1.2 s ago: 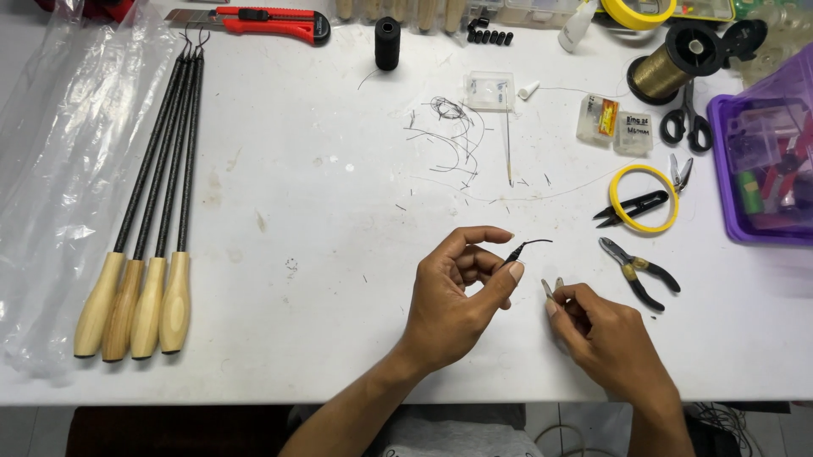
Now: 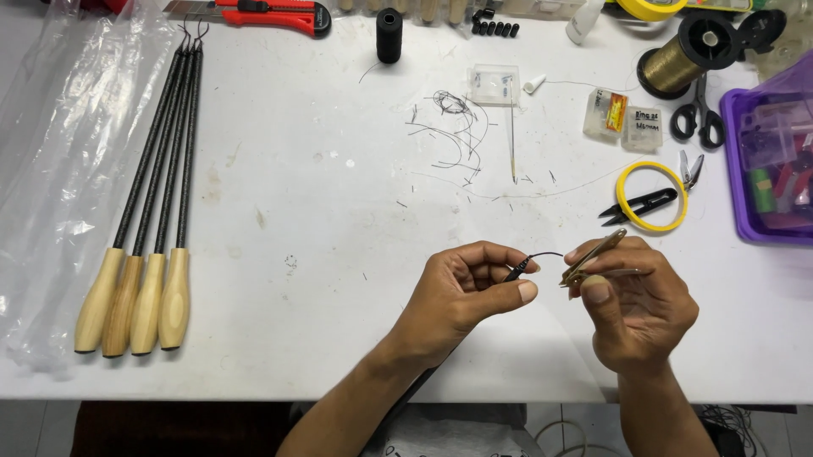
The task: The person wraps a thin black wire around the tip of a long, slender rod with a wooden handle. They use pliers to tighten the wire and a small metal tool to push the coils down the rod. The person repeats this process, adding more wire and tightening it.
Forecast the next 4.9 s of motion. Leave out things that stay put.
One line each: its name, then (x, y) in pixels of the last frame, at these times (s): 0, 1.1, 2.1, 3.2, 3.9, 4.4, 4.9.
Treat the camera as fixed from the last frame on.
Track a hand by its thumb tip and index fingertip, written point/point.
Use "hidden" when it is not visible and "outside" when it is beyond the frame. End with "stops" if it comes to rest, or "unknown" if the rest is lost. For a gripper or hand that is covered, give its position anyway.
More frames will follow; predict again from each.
slender black rod with cord tip: (423, 377) (461, 348) (440, 360) (464, 341) (466, 338) (467, 337) (459, 337)
metal nail clipper: (592, 259) (565, 306) (595, 284) (571, 293) (570, 293) (566, 291) (591, 283)
left hand: (532, 292)/(529, 267) (535, 304)/(530, 301) (517, 289)/(505, 262) (530, 287)/(524, 268) (532, 287)/(525, 267) (532, 285)/(520, 267) (527, 286)/(512, 257)
right hand: (592, 281)/(592, 267) (557, 342)/(614, 320) (595, 313)/(643, 275) (565, 324)/(623, 311) (568, 324)/(616, 311) (566, 314)/(612, 308) (580, 314)/(641, 292)

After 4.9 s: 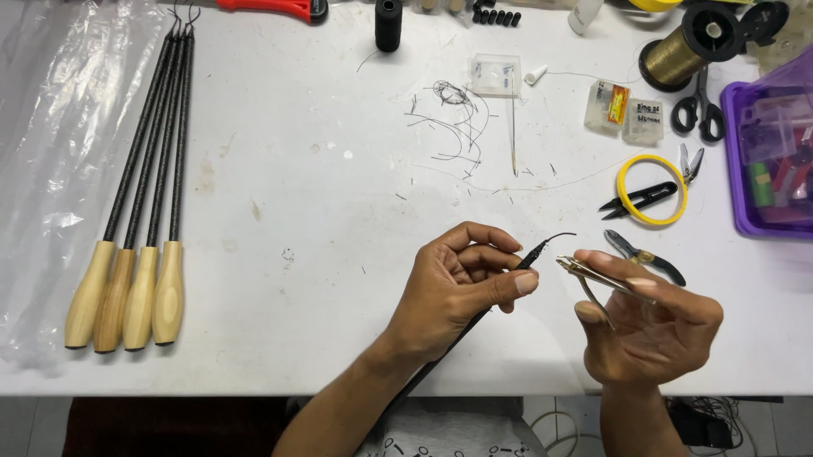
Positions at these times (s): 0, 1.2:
slender black rod with cord tip: (462, 333) (421, 366)
metal nail clipper: (597, 278) (533, 315)
left hand: (533, 282)/(516, 251) (501, 279)/(499, 239)
right hand: (584, 309)/(647, 288) (435, 335)/(432, 346)

